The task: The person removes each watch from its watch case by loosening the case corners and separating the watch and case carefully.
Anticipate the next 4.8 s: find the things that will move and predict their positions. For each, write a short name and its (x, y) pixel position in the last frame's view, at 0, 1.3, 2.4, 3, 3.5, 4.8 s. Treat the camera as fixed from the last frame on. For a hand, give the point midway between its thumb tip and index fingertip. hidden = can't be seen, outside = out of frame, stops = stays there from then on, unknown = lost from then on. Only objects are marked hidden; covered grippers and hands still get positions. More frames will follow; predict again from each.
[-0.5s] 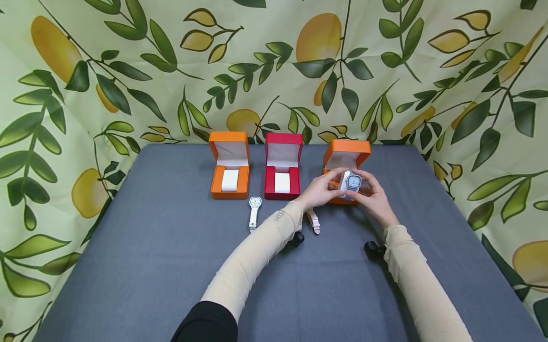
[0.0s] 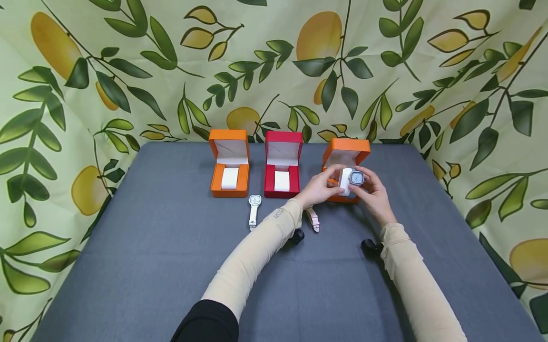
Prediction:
blue wristwatch: (357, 179) (370, 180) (371, 202) (371, 208) (371, 208) hidden
right hand: (358, 176) (373, 177) (374, 194) (375, 199) (371, 193) (352, 176)

